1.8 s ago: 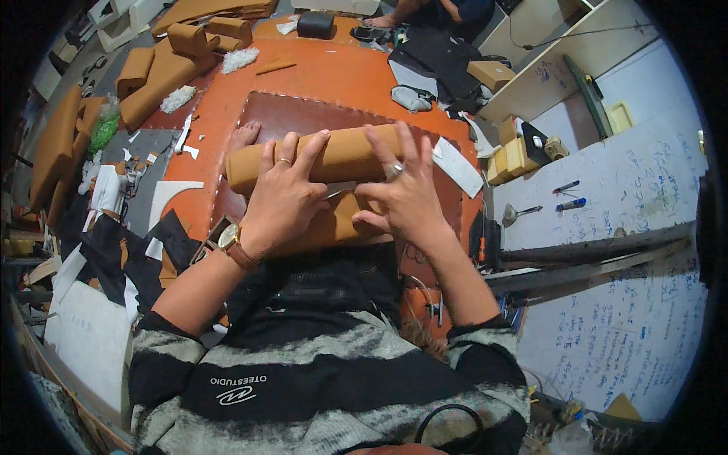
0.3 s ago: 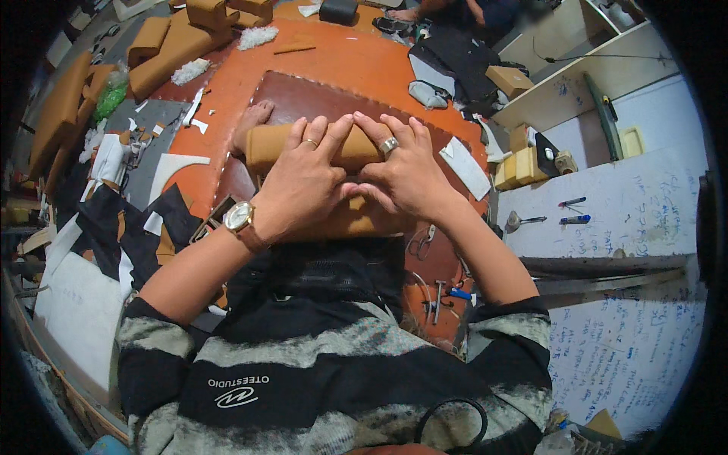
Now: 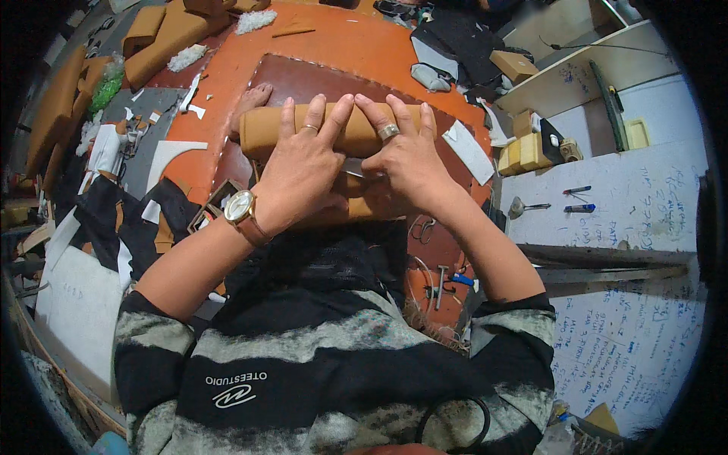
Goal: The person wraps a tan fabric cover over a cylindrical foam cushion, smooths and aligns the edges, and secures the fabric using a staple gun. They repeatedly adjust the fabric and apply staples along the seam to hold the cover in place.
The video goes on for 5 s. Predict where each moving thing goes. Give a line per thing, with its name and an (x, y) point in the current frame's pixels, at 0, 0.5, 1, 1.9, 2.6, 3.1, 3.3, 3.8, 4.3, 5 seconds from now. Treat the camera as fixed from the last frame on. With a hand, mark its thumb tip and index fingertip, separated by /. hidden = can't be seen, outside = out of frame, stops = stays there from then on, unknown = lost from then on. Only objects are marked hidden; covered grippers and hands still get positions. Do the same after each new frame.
tan upholstered cushion: (338, 162) (337, 162) (336, 159) (337, 141) stops
left hand: (338, 193)/(335, 161) (336, 181)/(339, 168) (339, 171)/(336, 162) (323, 198)/(342, 167) (353, 207)/(343, 150) (357, 183)/(345, 165) (343, 169)/(346, 160) (332, 165)/(333, 161) (336, 160)/(339, 153) (342, 170)/(350, 156)
right hand: (373, 181)/(360, 165) (372, 180)/(359, 171) (366, 168)/(360, 161) (362, 153)/(362, 145) (362, 159)/(363, 151) (364, 160)/(363, 153) (367, 156)/(362, 151) (359, 155)/(359, 150) (366, 157)/(359, 143) (360, 152)/(359, 148)

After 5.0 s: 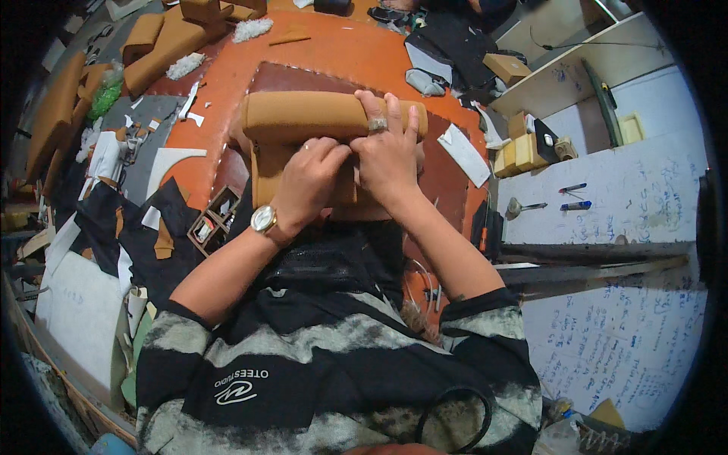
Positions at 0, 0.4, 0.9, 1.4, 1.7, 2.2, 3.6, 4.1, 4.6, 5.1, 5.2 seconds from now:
tan upholstered cushion: (333, 147) (332, 145) (335, 144) (336, 148) (333, 146) (335, 144) (333, 151) (332, 150) (317, 147) (306, 123) (307, 123)
yellow and black staple gun: hidden hidden hidden hidden hidden (475, 217) (382, 173) (374, 173) (445, 240) hidden hidden
left hand: (339, 172)/(346, 158) (322, 204)/(336, 169) (328, 201)/(338, 165) (323, 197)/(336, 168) (321, 194)/(334, 166) (325, 198)/(337, 170) (329, 205)/(340, 174) (327, 206)/(340, 174) (286, 145)/(267, 97) (255, 146)/(232, 115) (262, 149)/(236, 115)
right hand: (356, 155)/(355, 150) (355, 154)/(359, 151) (364, 147)/(370, 140) (378, 272)/(384, 277) (377, 275)/(383, 280) (453, 234)/(470, 219) (371, 191)/(368, 200) (362, 188)/(363, 203) (433, 259)/(433, 247) (405, 221)/(417, 206) (395, 195)/(412, 165)

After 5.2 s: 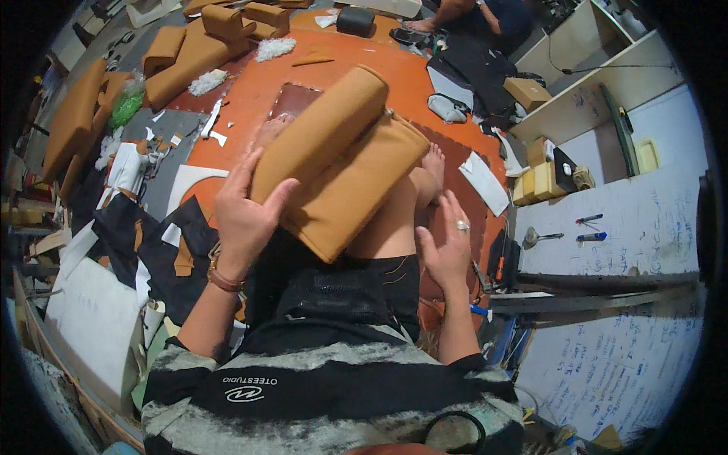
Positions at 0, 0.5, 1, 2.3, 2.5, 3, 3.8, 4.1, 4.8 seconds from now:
tan upholstered cushion: (339, 163) (354, 185) (357, 187) (360, 182) (355, 181) (357, 179) (354, 183) stops
yellow and black staple gun: hidden hidden hidden hidden hidden (464, 224) (413, 203) (403, 204) (389, 220)
left hand: (293, 187)/(267, 150) (334, 238)/(283, 171) (328, 224)/(287, 170) (332, 211)/(290, 184) (331, 207)/(287, 179) (333, 205)/(291, 176) stops
right hand: (419, 233)/(438, 204) (352, 212)/(356, 197) (367, 255)/(360, 230) (386, 304)/(393, 304) (388, 301)/(395, 301) (452, 241)/(452, 227) (403, 220)/(402, 213) (396, 226)/(396, 216) (379, 244)/(376, 223)

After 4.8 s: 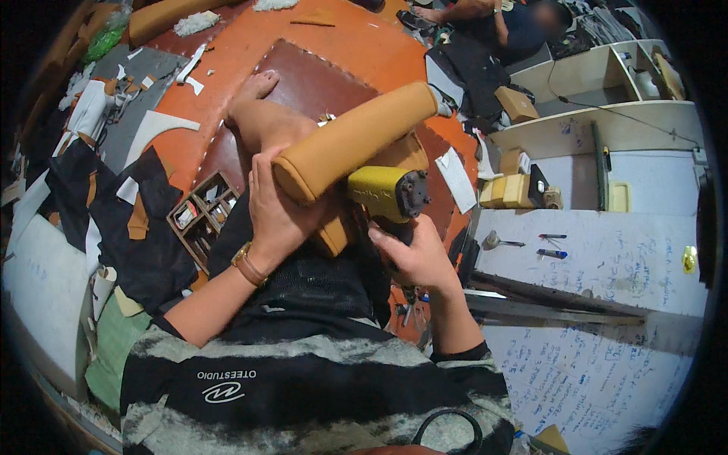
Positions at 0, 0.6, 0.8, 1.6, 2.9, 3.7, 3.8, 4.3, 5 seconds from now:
yellow and black staple gun: (384, 208) (387, 217) (377, 210) (368, 210) (412, 186) (409, 198) (409, 198) (402, 188) (401, 188)
left hand: (324, 188)/(288, 146) (318, 197)/(290, 143) (315, 203)/(294, 143) (310, 202)/(298, 141) (320, 200)/(294, 144) (321, 207)/(295, 150) (321, 207)/(296, 150) (321, 202)/(294, 147) (321, 222)/(294, 150)
right hand: (373, 233)/(368, 209) (373, 243)/(368, 219) (365, 239)/(361, 216) (358, 247)/(351, 219) (400, 205)/(398, 202) (402, 224)/(395, 204) (402, 223)/(395, 204) (390, 211)/(390, 198) (388, 218)/(387, 203)

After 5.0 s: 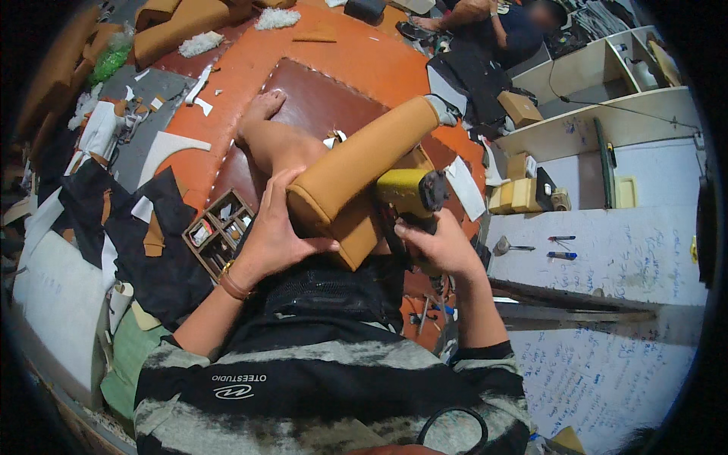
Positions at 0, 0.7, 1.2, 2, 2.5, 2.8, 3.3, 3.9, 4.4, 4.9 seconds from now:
tan upholstered cushion: (362, 182) (355, 194) (397, 200) (374, 189) (376, 195) (370, 193) stops
yellow and black staple gun: (407, 202) (413, 268) hidden hidden hidden hidden hidden hidden hidden hidden
left hand: (333, 238)/(304, 172) (284, 201)/(290, 148) (377, 217)/(397, 163) (397, 215)/(395, 199) (393, 214)/(394, 200) (399, 209)/(399, 195) (402, 207)/(398, 190) (401, 202)/(395, 198) stops
right hand: (396, 232)/(395, 218) (406, 278)/(407, 267) (425, 225)/(428, 207) (402, 211)/(399, 206) (403, 217)/(401, 200) (402, 211)/(397, 194) (401, 208)/(395, 197) (406, 209)/(405, 200) (407, 207)/(406, 195) (408, 211)/(408, 202)

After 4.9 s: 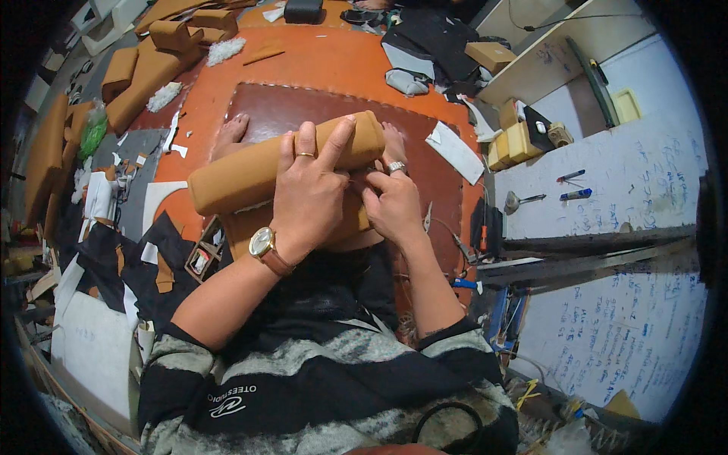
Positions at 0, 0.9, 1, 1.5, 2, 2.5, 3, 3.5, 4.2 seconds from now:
yellow and black staple gun: hidden hidden hidden hidden hidden hidden (420, 242) (401, 193) (404, 190)
left hand: (343, 180)/(343, 177) (328, 238)/(351, 195) (327, 237)/(350, 194) (333, 223)/(351, 185) (335, 221)/(350, 185) (337, 221)/(353, 184) (337, 217)/(348, 183) (345, 223)/(359, 189) (345, 226)/(356, 183)
right hand: (365, 190)/(363, 180) (361, 179)/(365, 169) (359, 178)/(369, 167) (356, 168)/(372, 155) (380, 260)/(382, 265) (369, 282)/(373, 284) (414, 254)/(420, 256) (399, 202)/(394, 213) (413, 187)/(396, 204)

